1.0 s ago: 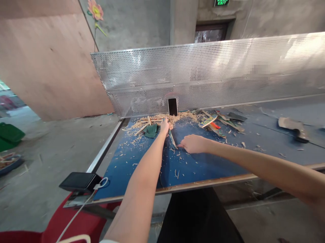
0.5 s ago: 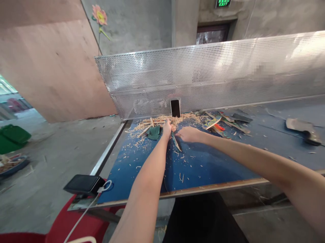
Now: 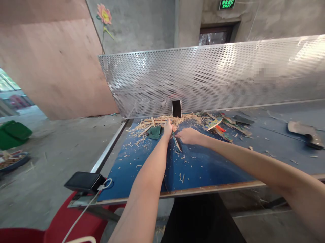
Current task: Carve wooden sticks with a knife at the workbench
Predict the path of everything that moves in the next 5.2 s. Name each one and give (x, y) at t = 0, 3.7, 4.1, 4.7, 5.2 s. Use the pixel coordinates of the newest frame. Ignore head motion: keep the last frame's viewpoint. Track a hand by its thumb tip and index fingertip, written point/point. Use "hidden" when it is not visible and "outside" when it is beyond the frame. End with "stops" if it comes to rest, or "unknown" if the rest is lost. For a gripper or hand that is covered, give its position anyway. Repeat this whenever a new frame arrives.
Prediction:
small carving knife: (176, 136) (182, 143) (182, 144) (178, 137) (185, 146)
right hand: (178, 137)/(178, 138) (182, 144)/(185, 146) (184, 144)/(187, 146) (179, 138)/(181, 140) (187, 146)/(192, 148)

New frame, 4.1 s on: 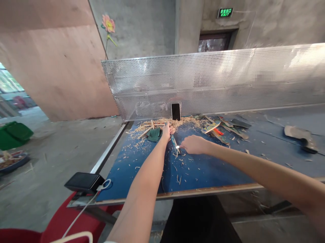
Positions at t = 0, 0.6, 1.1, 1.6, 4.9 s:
small carving knife: (180, 146) (176, 140) (183, 148) (175, 139) (179, 140)
right hand: (182, 146)/(185, 148) (177, 140)/(179, 143) (185, 149)/(189, 150) (175, 140)/(178, 142) (179, 141)/(183, 143)

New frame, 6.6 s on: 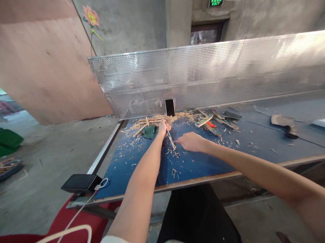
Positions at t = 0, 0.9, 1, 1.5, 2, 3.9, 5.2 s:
small carving knife: (177, 141) (182, 145) (181, 142) (171, 135) (175, 137) (173, 133) (171, 135)
right hand: (178, 142)/(180, 144) (182, 145)/(187, 147) (182, 141)/(188, 144) (172, 135)/(175, 137) (175, 140)/(179, 142) (173, 134)/(176, 135) (173, 137)/(174, 139)

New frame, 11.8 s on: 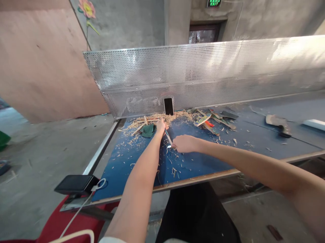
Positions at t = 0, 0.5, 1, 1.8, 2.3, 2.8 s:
small carving knife: (171, 146) (171, 135) (173, 140) (169, 134) (173, 138) (174, 137)
right hand: (174, 147)/(176, 150) (170, 135)/(175, 136) (174, 143)/(178, 145) (170, 135)/(173, 137) (173, 140)/(175, 143) (175, 138)/(178, 141)

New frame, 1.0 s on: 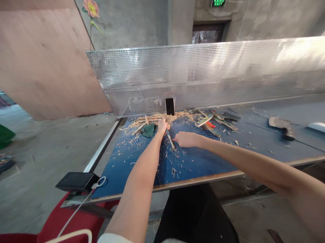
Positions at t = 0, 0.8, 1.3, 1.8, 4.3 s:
small carving knife: (174, 140) (170, 134) (173, 139) (175, 137) (171, 123)
right hand: (175, 143)/(179, 145) (170, 135)/(174, 137) (174, 140)/(176, 143) (176, 138)/(179, 141) (172, 124)/(169, 125)

